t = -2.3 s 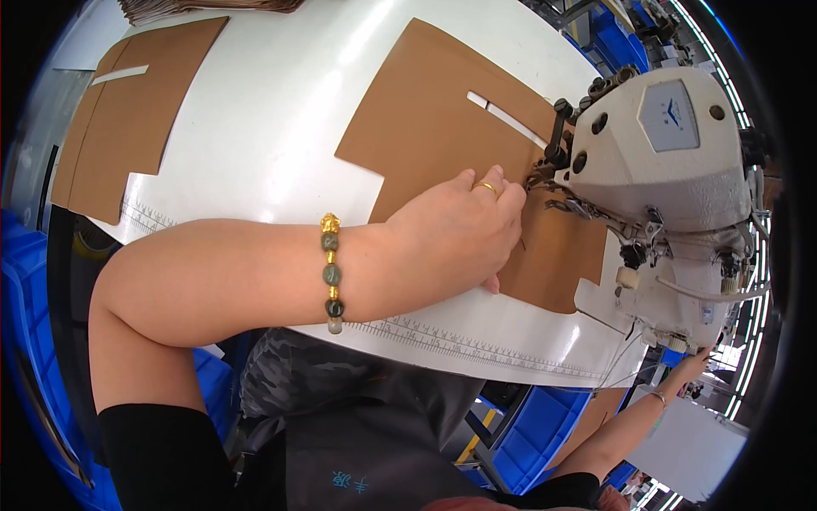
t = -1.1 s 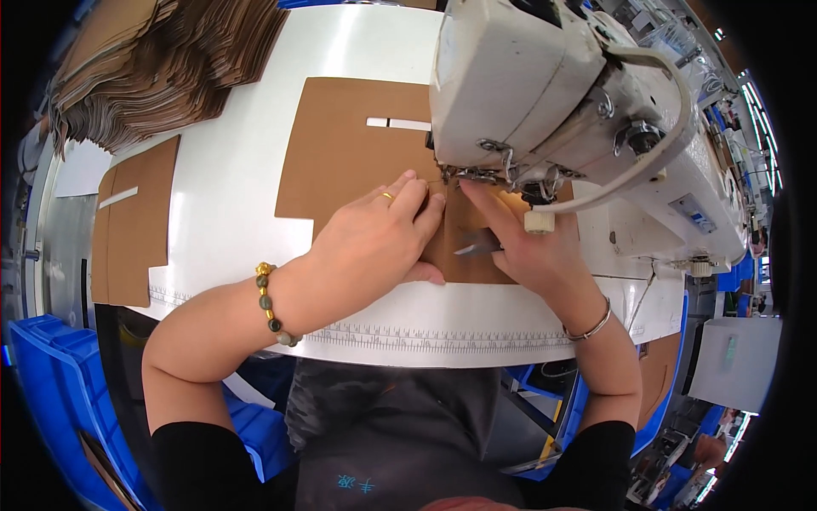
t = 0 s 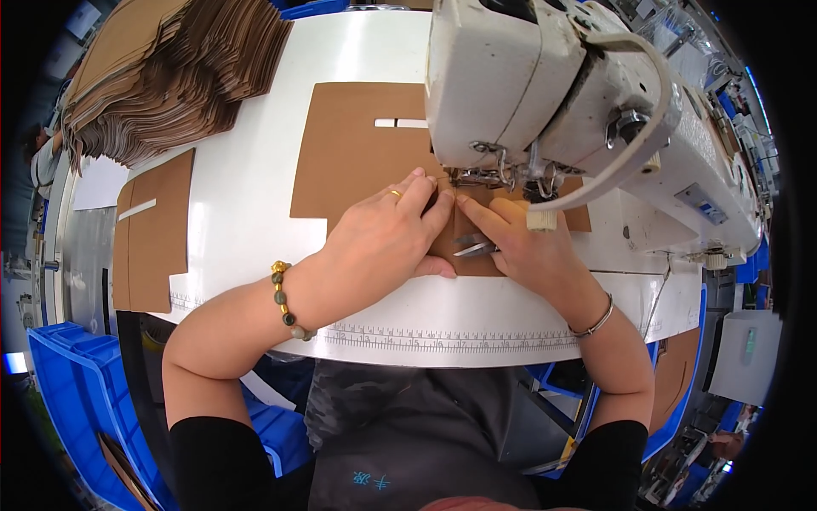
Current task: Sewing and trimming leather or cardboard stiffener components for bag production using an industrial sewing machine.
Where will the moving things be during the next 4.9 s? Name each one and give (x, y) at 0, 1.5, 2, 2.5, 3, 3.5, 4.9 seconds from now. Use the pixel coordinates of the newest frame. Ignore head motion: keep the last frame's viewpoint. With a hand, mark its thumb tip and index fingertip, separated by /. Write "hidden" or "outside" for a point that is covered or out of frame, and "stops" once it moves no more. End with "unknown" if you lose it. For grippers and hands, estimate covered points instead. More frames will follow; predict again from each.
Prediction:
brown slotted leather panel: (421, 164) (359, 263) (357, 255) (360, 255) (355, 264) (360, 261) (131, 236)
metal thread snips: (479, 248) (439, 260) (366, 283) (366, 283) (377, 238) (390, 232) (382, 242)
left hand: (445, 269)/(445, 191) (334, 361)/(324, 302) (322, 283)/(314, 277) (329, 281)/(322, 275) (242, 355)/(229, 354) (238, 341)/(233, 335) (93, 249)/(90, 253)
right hand: (499, 240)/(463, 199) (444, 281)/(442, 251) (375, 301)/(378, 281) (373, 296)/(381, 282) (387, 251)/(396, 241) (396, 238)/(406, 234) (385, 250)/(394, 235)

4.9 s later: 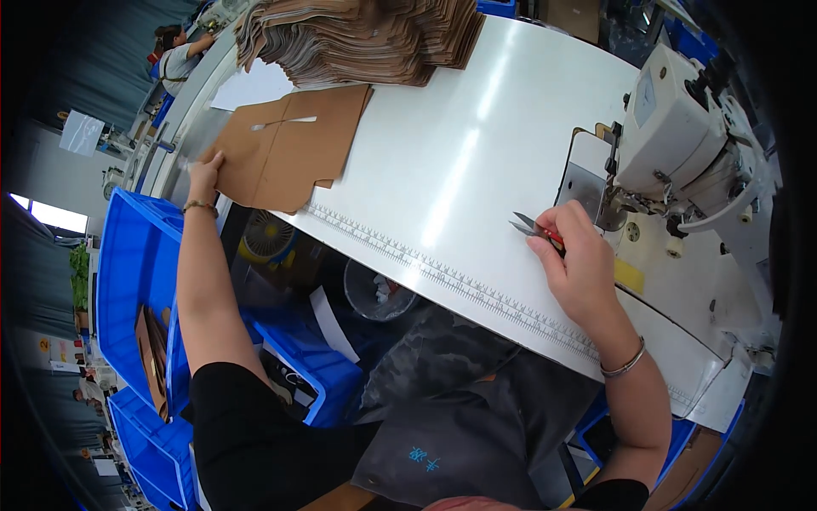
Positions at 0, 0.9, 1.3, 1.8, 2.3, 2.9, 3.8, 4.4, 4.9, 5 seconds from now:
brown slotted leather panel: (283, 147) (320, 144) stops
brown slotted leather panel: hidden outside outside (454, 48) (511, 180) (588, 231) (588, 212) (583, 205) (582, 210) (592, 205)
metal thread snips: (539, 231) (534, 241) (532, 242) (521, 274) (591, 274) (659, 352) (611, 263) (617, 240) (620, 264) (615, 272)
left hand: (241, 143)/(234, 145) outside outside (445, 128)/(443, 125) (450, 235)/(486, 214) (529, 278)/(571, 257) (573, 240)/(591, 221) (588, 226)/(598, 217) (593, 229)/(605, 220) (592, 231)/(610, 221)
right hand: (539, 239)/(550, 229) (524, 253)/(539, 234) (523, 252)/(537, 235) (541, 250)/(545, 233) (606, 275)/(612, 270) (671, 342)/(676, 317) (628, 254)/(618, 229) (629, 227)/(625, 214) (625, 255)/(616, 229) (616, 257)/(610, 237)

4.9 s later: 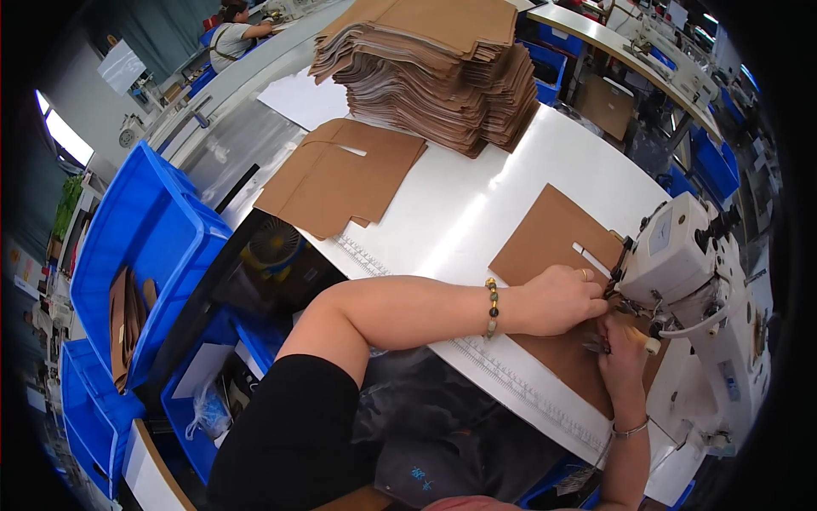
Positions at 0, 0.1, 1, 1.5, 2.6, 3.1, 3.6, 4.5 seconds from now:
brown slotted leather panel: (574, 294) (584, 291) (586, 305) (587, 326) (584, 291) (579, 285) (568, 277) (577, 280)
metal thread snips: (597, 345) (592, 351) (549, 286) (558, 346) (575, 359) (605, 389) hidden hidden
left hand: (582, 313)/(594, 306) (581, 314)/(598, 308) (543, 258)/(565, 252) (558, 274)/(569, 272) (575, 322)/(588, 304) (557, 341)/(585, 298) (565, 344)/(590, 297) (565, 349)/(589, 303)
right hand: (602, 337)/(600, 315) (595, 339)/(594, 321) (565, 288)/(568, 290) (573, 337)/(574, 342) (592, 351)/(596, 326) (615, 371)/(625, 346) unknown

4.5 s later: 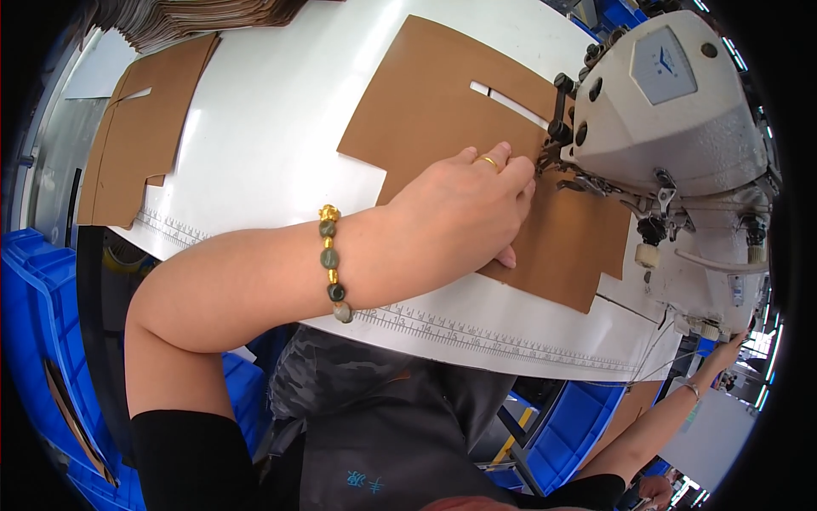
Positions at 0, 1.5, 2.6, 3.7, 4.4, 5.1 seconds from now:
brown slotted leather panel: (492, 153) (500, 152) (497, 151) (501, 146) (371, 236) (360, 222)
metal thread snips: hidden (521, 252) (526, 245) (578, 251) (496, 251) (400, 238)
left hand: (497, 252)/(518, 183) (488, 254)/(515, 176) (491, 248)/(518, 173) (495, 241)/(518, 167) (332, 312)/(337, 247) (365, 225)/(354, 212)
right hand: (744, 331)/(731, 330) (541, 245)/(525, 193) (544, 233)/(527, 189) (555, 238)/(546, 210) (486, 266)/(500, 235) (408, 253)/(422, 235)

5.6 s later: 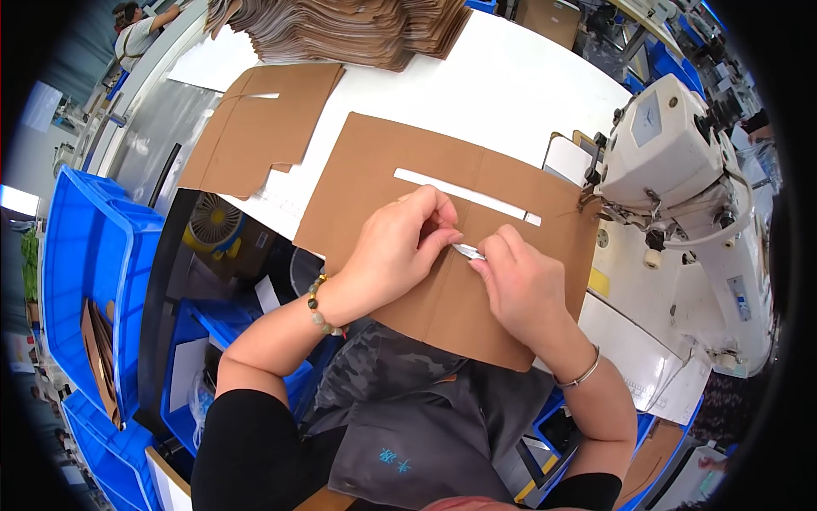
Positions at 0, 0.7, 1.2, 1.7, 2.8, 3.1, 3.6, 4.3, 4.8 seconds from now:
brown slotted leather panel: (258, 128) (258, 128) (217, 87) (241, 136) (241, 136) hidden hidden hidden hidden
brown slotted leather panel: (449, 233) (438, 231) (442, 233) (432, 236) (248, 127) (260, 118) hidden hidden hidden
metal thread snips: (472, 253) (489, 247) (490, 249) (491, 255) (568, 271) (586, 297) (594, 302) (594, 302) hidden
thick bundle of brown white-backed panels: hidden hidden hidden hidden (644, 471) (644, 471) (644, 471) (620, 474) (641, 500)
left hand: (450, 232)/(442, 222) (284, 175)/(269, 164) (191, 114)/(195, 111) (320, 251)/(328, 281) (172, 137)/(151, 136) (267, 126)/(248, 112) (240, 151)/(261, 113) (378, 73)/(378, 55) (601, 381)/(631, 390)
right hand: (474, 265)/(490, 259) (471, 267)/(494, 238) (471, 266)/(492, 237) (474, 274)/(493, 233) (561, 291)/(577, 263) (568, 322)/(595, 297) (616, 480)/(621, 484) (576, 499)/(576, 506) (614, 492)/(628, 498)

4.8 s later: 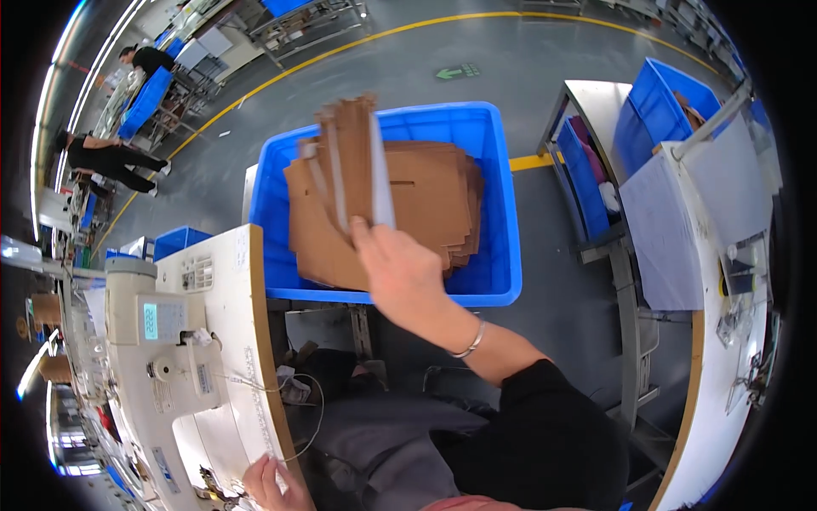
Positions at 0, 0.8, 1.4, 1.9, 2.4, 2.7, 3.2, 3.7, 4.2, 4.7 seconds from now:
thick bundle of brown white-backed panels: (351, 172) (291, 211) (256, 205) (253, 208) (264, 213) (269, 218) (261, 207) (269, 216) (253, 212) (237, 203)
thin batch of brown white-backed panels: (424, 204) (395, 213) (317, 191) (304, 209) (363, 181) (386, 203) (386, 203) (383, 207) (317, 203) (306, 206)
left hand: (283, 465)/(264, 452) (298, 225)/(289, 218) (260, 238)/(250, 227) (259, 255)/(250, 241) (266, 253)/(263, 247) (260, 257)/(257, 251) (276, 252)/(264, 250) (275, 249)/(260, 250) (272, 252)/(256, 249) (266, 251)/(241, 240)
right hand: (372, 260)/(361, 220) (422, 157)/(440, 152) (268, 211)/(286, 197) (245, 227)/(256, 199) (389, 190)/(396, 162) (432, 181)/(435, 160) (294, 277)/(303, 234) (435, 170)/(457, 162) (302, 201)/(310, 205) (244, 246)/(257, 226)

